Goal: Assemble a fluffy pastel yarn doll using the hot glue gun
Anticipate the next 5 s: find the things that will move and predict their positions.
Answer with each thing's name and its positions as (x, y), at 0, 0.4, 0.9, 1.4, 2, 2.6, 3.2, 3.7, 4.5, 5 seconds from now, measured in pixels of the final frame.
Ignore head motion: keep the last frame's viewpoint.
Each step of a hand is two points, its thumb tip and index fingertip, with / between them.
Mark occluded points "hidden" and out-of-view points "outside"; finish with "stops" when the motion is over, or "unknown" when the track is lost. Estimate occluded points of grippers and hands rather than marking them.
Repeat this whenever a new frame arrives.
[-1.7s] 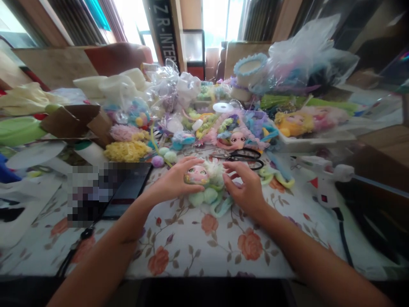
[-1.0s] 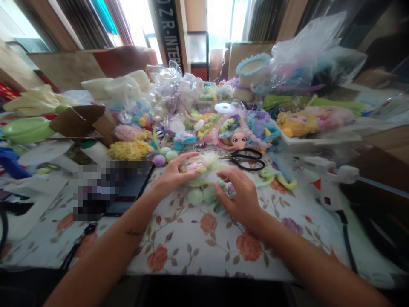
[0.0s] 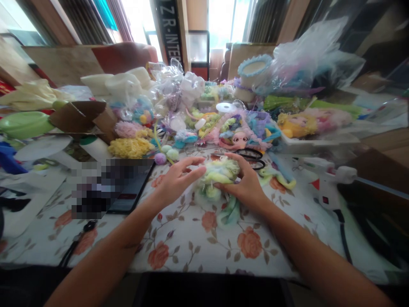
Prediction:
doll head with pastel green yarn hair: (217, 174) (217, 173) (217, 175) (210, 168) (207, 164) (206, 167) (193, 159) (199, 160) (208, 168) (207, 168)
left hand: (205, 166)/(206, 162) (206, 183)/(212, 159) (212, 188)/(214, 167) (207, 179)/(204, 160) (209, 173)/(202, 154) (203, 177)/(201, 153) (189, 170)/(188, 147) (198, 174)/(193, 149) (211, 178)/(206, 157) (207, 179)/(202, 156)
right hand: (214, 184)/(223, 156) (215, 182)/(225, 155) (214, 186)/(221, 155) (226, 171)/(229, 167) (220, 176)/(219, 173) (219, 182)/(221, 186) (215, 179)/(217, 179) (242, 175)/(241, 177) (211, 177)/(213, 179) (213, 186)/(206, 186)

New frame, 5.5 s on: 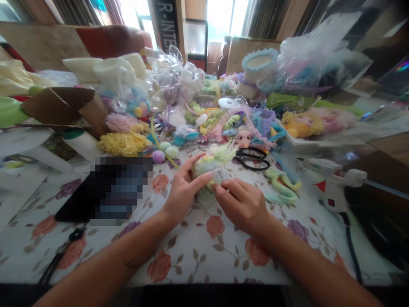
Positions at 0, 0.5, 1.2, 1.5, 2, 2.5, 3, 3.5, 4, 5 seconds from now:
doll head with pastel green yarn hair: (210, 167) (203, 159) (208, 163) (204, 164) stops
white hot glue gun: (335, 177) (335, 177) (333, 176) (325, 182) (255, 202) (252, 202) (250, 201) (250, 201) (251, 200) (254, 198)
right hand: (223, 191)/(213, 192) (237, 184)/(235, 179) (320, 187)/(330, 196) (290, 192)/(285, 186) (237, 212)/(233, 216) (232, 212)/(235, 233) (231, 213)/(233, 226) (232, 212)/(235, 230) (233, 210)/(234, 228) (235, 210)/(239, 232)

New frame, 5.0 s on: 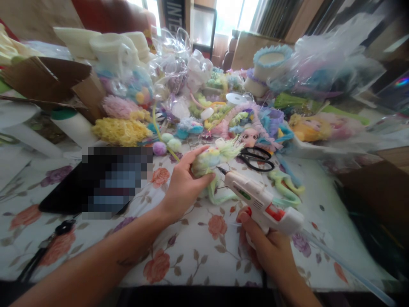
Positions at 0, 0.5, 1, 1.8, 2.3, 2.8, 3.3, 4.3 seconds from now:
white hot glue gun: (261, 200) (263, 200) (259, 201) (259, 202) (262, 198) (256, 204) (260, 203) (271, 197)
left hand: (216, 173)/(209, 147) (216, 172)/(208, 146) (217, 171)/(209, 147) (217, 170)/(208, 146) (217, 170)/(208, 146) (219, 172)/(208, 146) (218, 170)/(207, 146) (217, 163)/(201, 142)
right hand: (241, 211)/(243, 234) (241, 210)/(244, 234) (240, 212)/(242, 233) (238, 212)/(243, 236) (241, 209)/(246, 235) (237, 214)/(244, 241) (239, 212)/(243, 236) (257, 206)/(252, 209)

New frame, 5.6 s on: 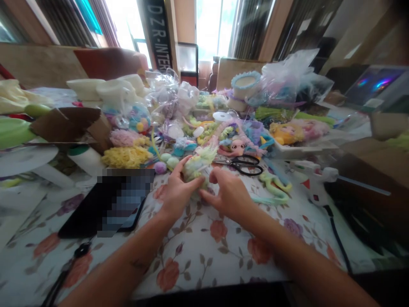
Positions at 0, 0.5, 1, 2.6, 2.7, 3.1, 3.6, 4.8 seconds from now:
doll head with pastel green yarn hair: (197, 168) (203, 170) (204, 169) (206, 170) stops
left hand: (206, 175)/(192, 155) (199, 166)/(196, 158) (204, 171)/(197, 156) (206, 179)/(200, 158) unknown
right hand: (203, 189)/(210, 184) (206, 186)/(210, 191) (215, 186)/(212, 184) (221, 181)/(218, 187) (218, 179)/(218, 188) (215, 179)/(215, 191) (207, 191)/(211, 189) (210, 182)/(212, 182)

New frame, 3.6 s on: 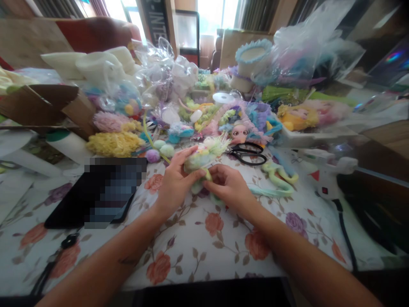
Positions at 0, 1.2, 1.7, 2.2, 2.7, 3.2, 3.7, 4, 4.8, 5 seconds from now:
right hand: (202, 182)/(207, 179) (205, 173)/(208, 172) (209, 171)/(212, 179) (211, 171)/(211, 177) (212, 170)/(213, 175) stops

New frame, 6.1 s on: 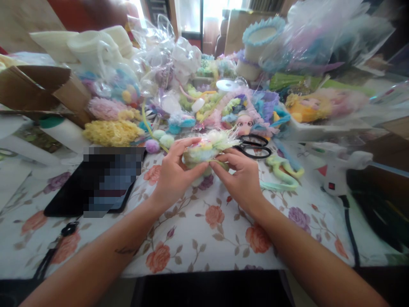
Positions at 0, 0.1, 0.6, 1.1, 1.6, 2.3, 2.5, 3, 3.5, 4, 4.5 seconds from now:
right hand: (213, 161)/(213, 168) (214, 161)/(212, 168) (211, 162)/(213, 166) (211, 164)/(219, 167) stops

